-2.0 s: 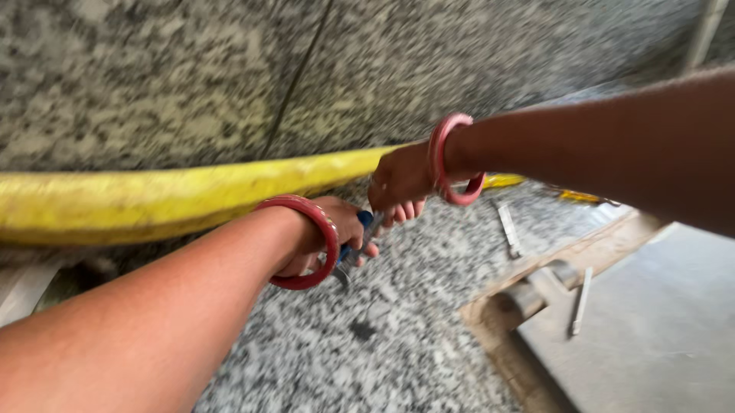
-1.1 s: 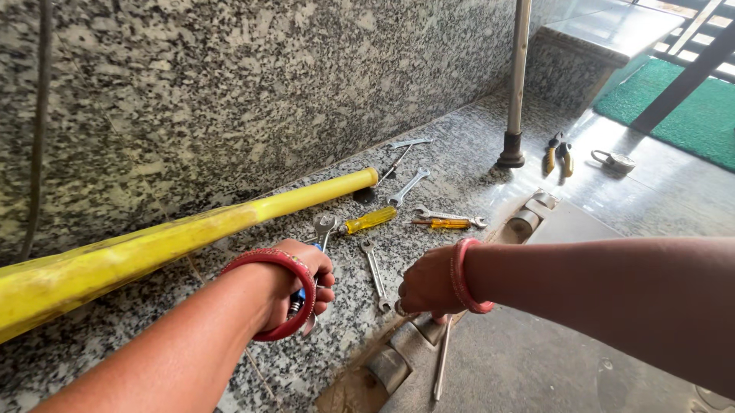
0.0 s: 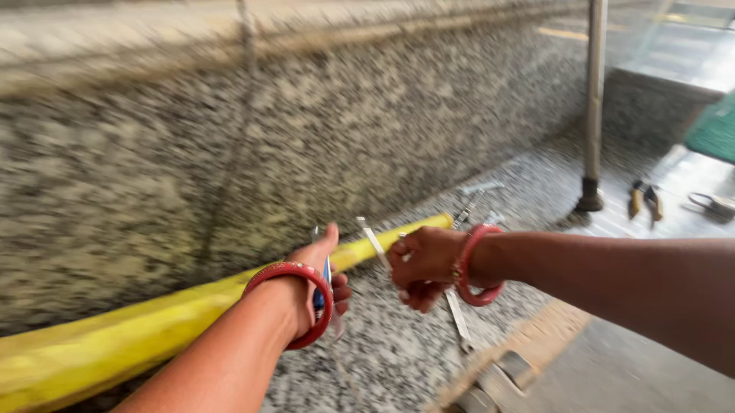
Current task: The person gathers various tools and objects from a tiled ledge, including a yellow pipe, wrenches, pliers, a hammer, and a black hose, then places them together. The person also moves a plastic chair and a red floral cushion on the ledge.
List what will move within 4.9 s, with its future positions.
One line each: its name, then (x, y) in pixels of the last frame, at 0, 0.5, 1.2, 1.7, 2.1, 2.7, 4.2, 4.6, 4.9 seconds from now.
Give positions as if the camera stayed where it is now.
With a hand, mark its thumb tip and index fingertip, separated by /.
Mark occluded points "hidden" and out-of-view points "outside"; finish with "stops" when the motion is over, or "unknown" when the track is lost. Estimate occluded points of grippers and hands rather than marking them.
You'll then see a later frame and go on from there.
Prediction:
blue-handled wrench and spanner bunch: (324, 281) (70, 87) hidden hidden hidden hidden hidden hidden hidden
left hand: (331, 230)/(335, 273) (120, 83)/(146, 108) unknown
right hand: (392, 281)/(400, 280) (114, 144)/(148, 153) unknown

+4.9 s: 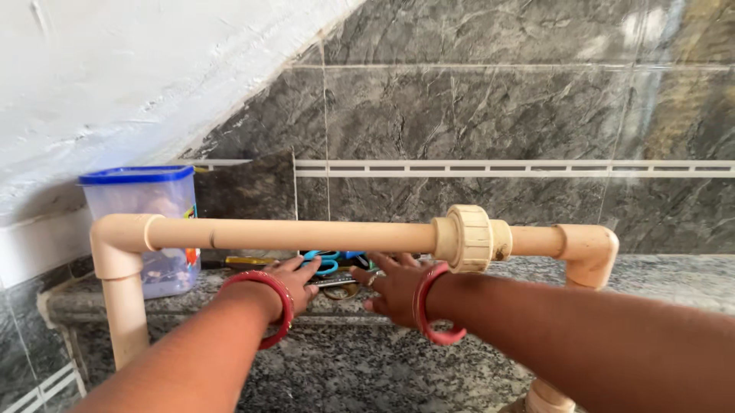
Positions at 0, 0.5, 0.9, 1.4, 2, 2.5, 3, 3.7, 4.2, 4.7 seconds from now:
left hand: (317, 286)/(317, 255) (316, 288)/(309, 241) (413, 347)/(386, 349) (734, 339)/(679, 334) outside outside outside outside outside outside
right hand: (360, 303)/(350, 264) (374, 306)/(370, 269) (456, 338)/(451, 332) outside outside outside outside outside outside outside

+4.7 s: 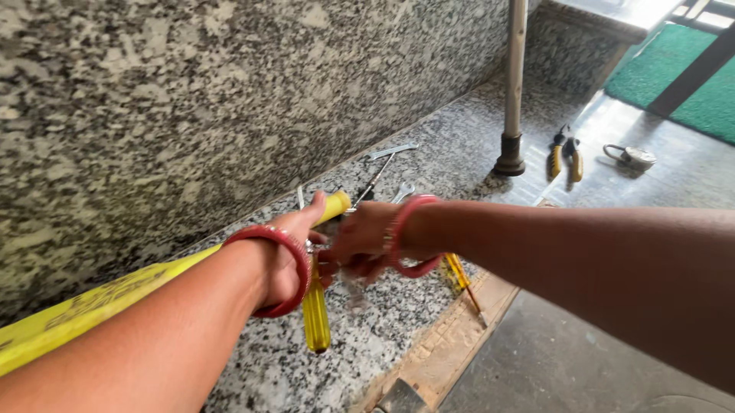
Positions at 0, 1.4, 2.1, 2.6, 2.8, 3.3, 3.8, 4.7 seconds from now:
large yellow screwdriver: (312, 293) (268, 297) hidden hidden hidden hidden hidden hidden
slim open-ended spanner: (350, 285) (287, 269) hidden hidden hidden hidden hidden hidden
small orange tester screwdriver: (463, 281) (395, 284) hidden hidden hidden hidden hidden hidden
left hand: (318, 200)/(326, 241) (308, 228)/(300, 244) unknown
right hand: (332, 269)/(345, 277) (366, 257)/(370, 241) unknown

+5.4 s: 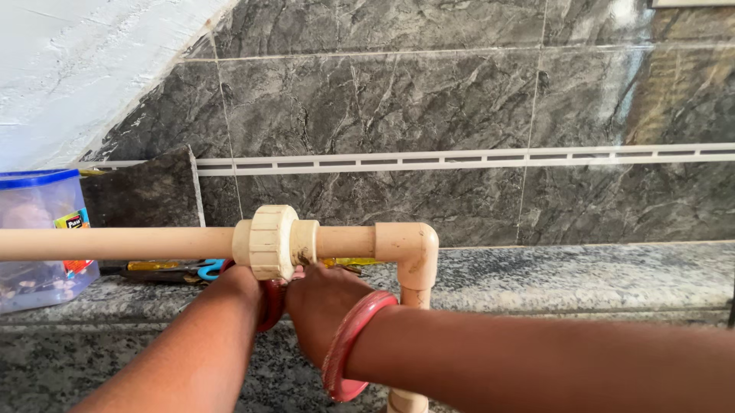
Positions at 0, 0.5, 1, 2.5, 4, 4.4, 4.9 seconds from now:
left hand: (253, 244)/(274, 244) (281, 245)/(280, 247) (284, 272)/(281, 260) (246, 315)/(236, 266) (266, 293)/(265, 273) (259, 278)/(248, 261) (461, 346)/(442, 355)
right hand: (315, 326)/(308, 298) (375, 245)/(362, 270) (350, 260)/(338, 255) (328, 282)/(325, 277) (314, 288)/(309, 278) (329, 295)/(321, 277) (451, 308)/(435, 294)

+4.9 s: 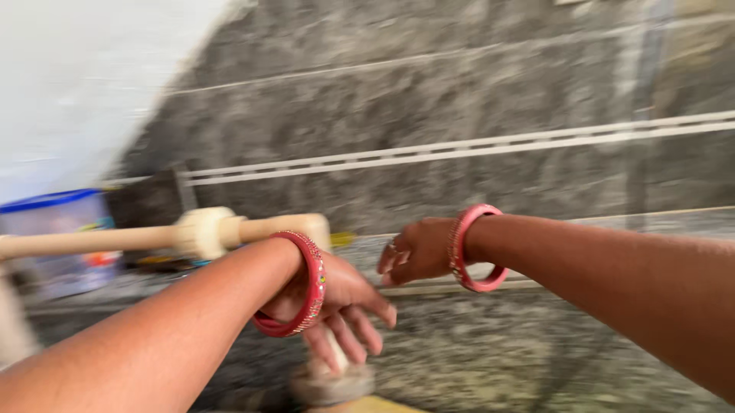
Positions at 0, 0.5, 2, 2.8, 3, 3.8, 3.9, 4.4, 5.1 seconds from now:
shiny open-ended spanner: hidden hidden outside outside (712, 393) (522, 195) (502, 174) (357, 225) hidden
large open-ended spanner: hidden hidden hidden outside outside (581, 258) (563, 235) (375, 226) (357, 201)
left hand: (387, 316)/(381, 326) (682, 396)/(647, 398) outside (733, 401)/(734, 407) (733, 379)/(733, 384) (548, 194)/(571, 212) (533, 182)/(552, 200) (323, 164)/(345, 212) (275, 244)/(282, 271)
right hand: (385, 285)/(380, 274) (727, 380)/(734, 375) outside outside outside (552, 230)/(552, 216) (535, 214)/(528, 203) (352, 224)/(352, 225) (366, 218)/(364, 211)

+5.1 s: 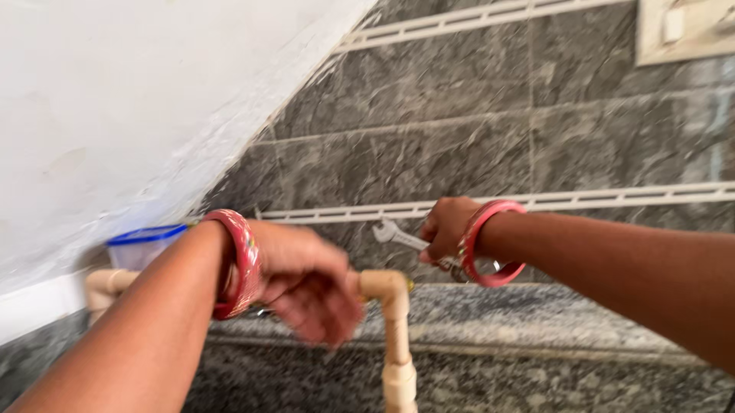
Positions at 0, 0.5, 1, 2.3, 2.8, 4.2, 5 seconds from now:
large open-ended spanner: (420, 244) (406, 270) (396, 289) (392, 294) (413, 299) hidden hidden
left hand: (354, 282)/(356, 304) (358, 318)/(339, 292) (383, 297)/(387, 283) (384, 283)/(374, 275) (357, 333)/(341, 326) outside outside
right hand: (428, 260)/(427, 253) (426, 293)/(429, 284) (405, 300)/(411, 291) (416, 313)/(409, 282) (424, 307)/(422, 290) outside outside

